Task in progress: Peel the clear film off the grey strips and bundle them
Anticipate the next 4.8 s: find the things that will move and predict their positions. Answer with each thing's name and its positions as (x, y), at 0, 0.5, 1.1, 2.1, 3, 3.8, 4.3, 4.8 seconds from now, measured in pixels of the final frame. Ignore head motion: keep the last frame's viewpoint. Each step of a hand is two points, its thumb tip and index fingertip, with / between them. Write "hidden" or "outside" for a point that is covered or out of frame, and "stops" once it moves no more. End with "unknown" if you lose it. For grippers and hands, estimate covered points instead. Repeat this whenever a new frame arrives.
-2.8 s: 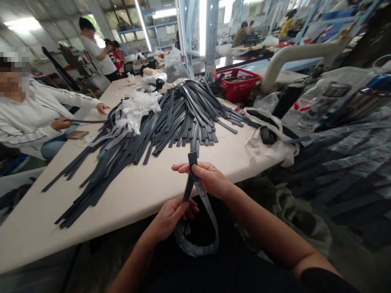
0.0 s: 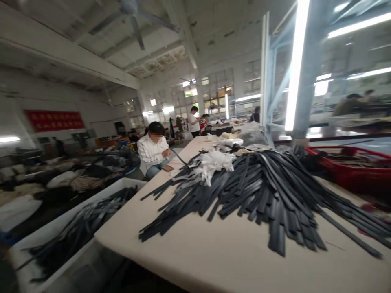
clear film sleeve: hidden hidden hidden (199, 178) (210, 197) (227, 221) (216, 220) (207, 219)

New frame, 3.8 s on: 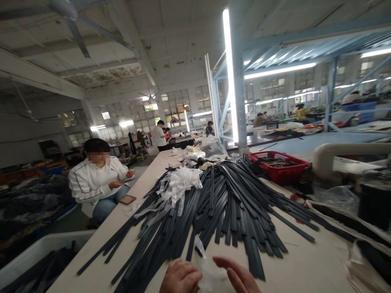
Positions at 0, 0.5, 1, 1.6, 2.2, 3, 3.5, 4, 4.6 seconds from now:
clear film sleeve: (206, 265) (195, 269) (183, 273) (183, 247) (186, 282) (173, 247) (171, 249) (173, 252) (184, 255)
left hand: (193, 279)/(199, 276) (188, 277)/(192, 270) (167, 268)/(168, 255) (192, 273)/(192, 267) (176, 266)/(189, 278) (182, 261)/(181, 256) unknown
right hand: (224, 271)/(213, 263) outside unknown

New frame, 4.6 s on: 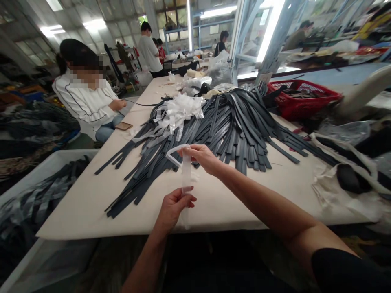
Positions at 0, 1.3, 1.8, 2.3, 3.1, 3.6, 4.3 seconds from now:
clear film sleeve: (186, 168) (166, 169) (137, 165) (100, 160) (143, 194) (144, 192) (141, 193)
grey strip: hidden (188, 165) (188, 165) (188, 165) (188, 195) (178, 193) (185, 208)
right hand: (183, 150)/(178, 154) (159, 150)/(157, 154) (187, 152)/(183, 151) (193, 159)/(192, 160) (186, 202)/(185, 199) (174, 202)/(173, 202) (187, 213)/(189, 225)

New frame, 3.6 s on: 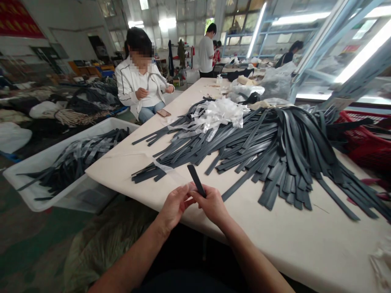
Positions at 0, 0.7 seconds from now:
grey strip: (199, 186) (201, 202)
left hand: (188, 186)/(195, 186) (181, 178)/(182, 179)
right hand: (191, 192)/(189, 192) (199, 207)/(197, 219)

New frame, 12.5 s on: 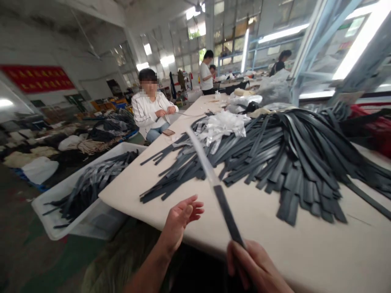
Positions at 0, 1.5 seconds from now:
clear film sleeve: (202, 155) (185, 195)
grey strip: (232, 228) (211, 225)
left hand: (189, 204)/(195, 198) (214, 225)/(219, 222)
right hand: (231, 247)/(234, 282) (213, 232)/(210, 241)

